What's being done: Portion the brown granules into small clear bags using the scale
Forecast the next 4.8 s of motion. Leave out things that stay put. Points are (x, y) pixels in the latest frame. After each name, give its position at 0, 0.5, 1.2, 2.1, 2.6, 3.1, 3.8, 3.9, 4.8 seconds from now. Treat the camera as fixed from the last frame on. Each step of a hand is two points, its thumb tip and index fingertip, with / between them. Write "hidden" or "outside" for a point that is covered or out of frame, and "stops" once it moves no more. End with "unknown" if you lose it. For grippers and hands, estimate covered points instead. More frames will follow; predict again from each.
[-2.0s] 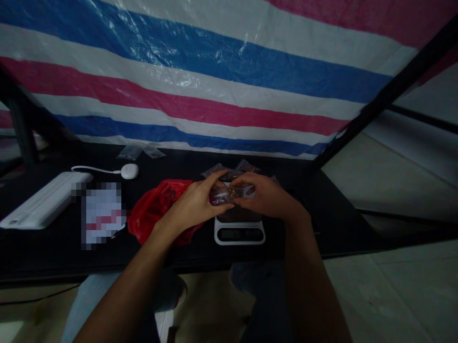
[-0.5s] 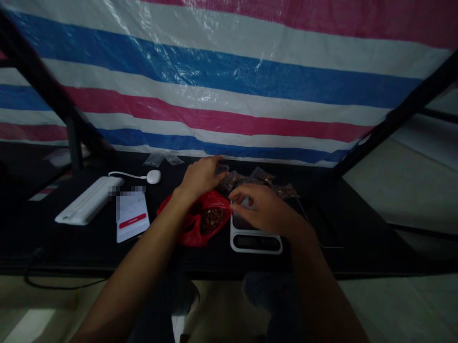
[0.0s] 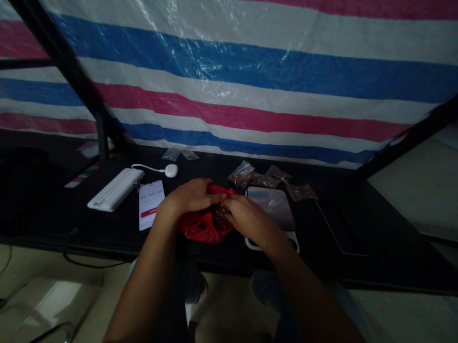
red plastic bag of granules: (206, 216) (208, 215) (211, 213) (216, 212) stops
left hand: (223, 195)/(215, 190) (210, 183)/(217, 186) (219, 191)/(221, 188) (216, 210)/(220, 208) (222, 213)/(231, 210) (224, 209)/(233, 206) (226, 203)/(232, 206) (225, 202)/(232, 205) (220, 202)/(224, 203)
right hand: (228, 210)/(217, 209) (227, 210)/(221, 213) (220, 213)/(218, 197) (227, 204)/(221, 208) (271, 191)/(265, 189) (274, 194)/(268, 193) (279, 187)/(270, 186) (276, 186)/(266, 186) (233, 200)/(228, 206)

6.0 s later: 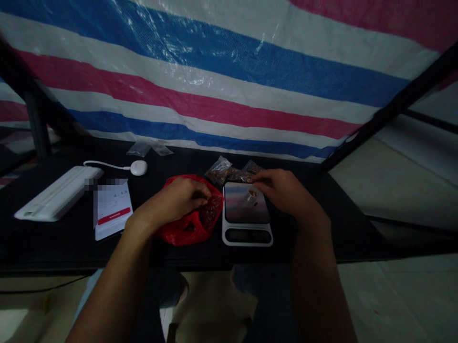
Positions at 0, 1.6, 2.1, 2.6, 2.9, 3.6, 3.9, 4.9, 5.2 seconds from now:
left hand: (206, 199)/(214, 201) (180, 240)/(198, 211) (175, 221)/(196, 220) unknown
right hand: (256, 184)/(249, 186) (242, 188)/(225, 186) (241, 194)/(239, 200) (251, 185)/(247, 192) (206, 206)/(199, 209) (231, 188)/(224, 191) (254, 188)/(248, 189) (263, 194)/(257, 185) (253, 199)/(250, 191)

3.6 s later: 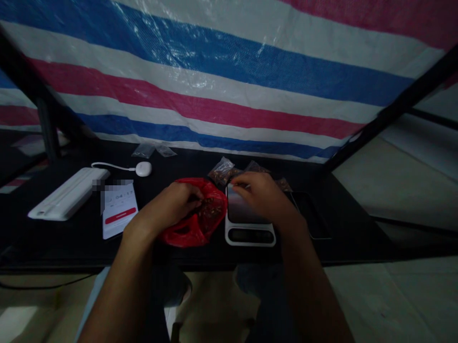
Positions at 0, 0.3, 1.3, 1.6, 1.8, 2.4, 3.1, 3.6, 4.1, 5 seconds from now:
small clear zip bag of granules: (221, 171) (221, 171) (221, 171) (225, 170) (225, 168) (233, 192) (228, 194) (224, 191) (231, 196) (222, 198)
small portion of brown granules: (255, 193) (255, 193) (255, 193) (257, 190) (261, 187) (250, 186) hidden hidden (231, 197) (222, 198)
left hand: (199, 202)/(205, 205) (206, 202)/(210, 206) (222, 173)/(220, 174) (234, 171)/(226, 167) (233, 165)/(228, 161) (243, 202)/(243, 186) (241, 204)/(233, 191) (237, 198)/(223, 186) (221, 189)/(221, 193) (219, 186)/(221, 192)
right hand: (233, 188)/(227, 192) (256, 189)/(251, 189) (266, 195)/(259, 186) (255, 200)/(252, 192) (256, 193)/(255, 186) (254, 194)/(244, 181) (258, 192)/(249, 176) (235, 197)/(234, 195) (240, 187)/(240, 190) (222, 190)/(223, 194)

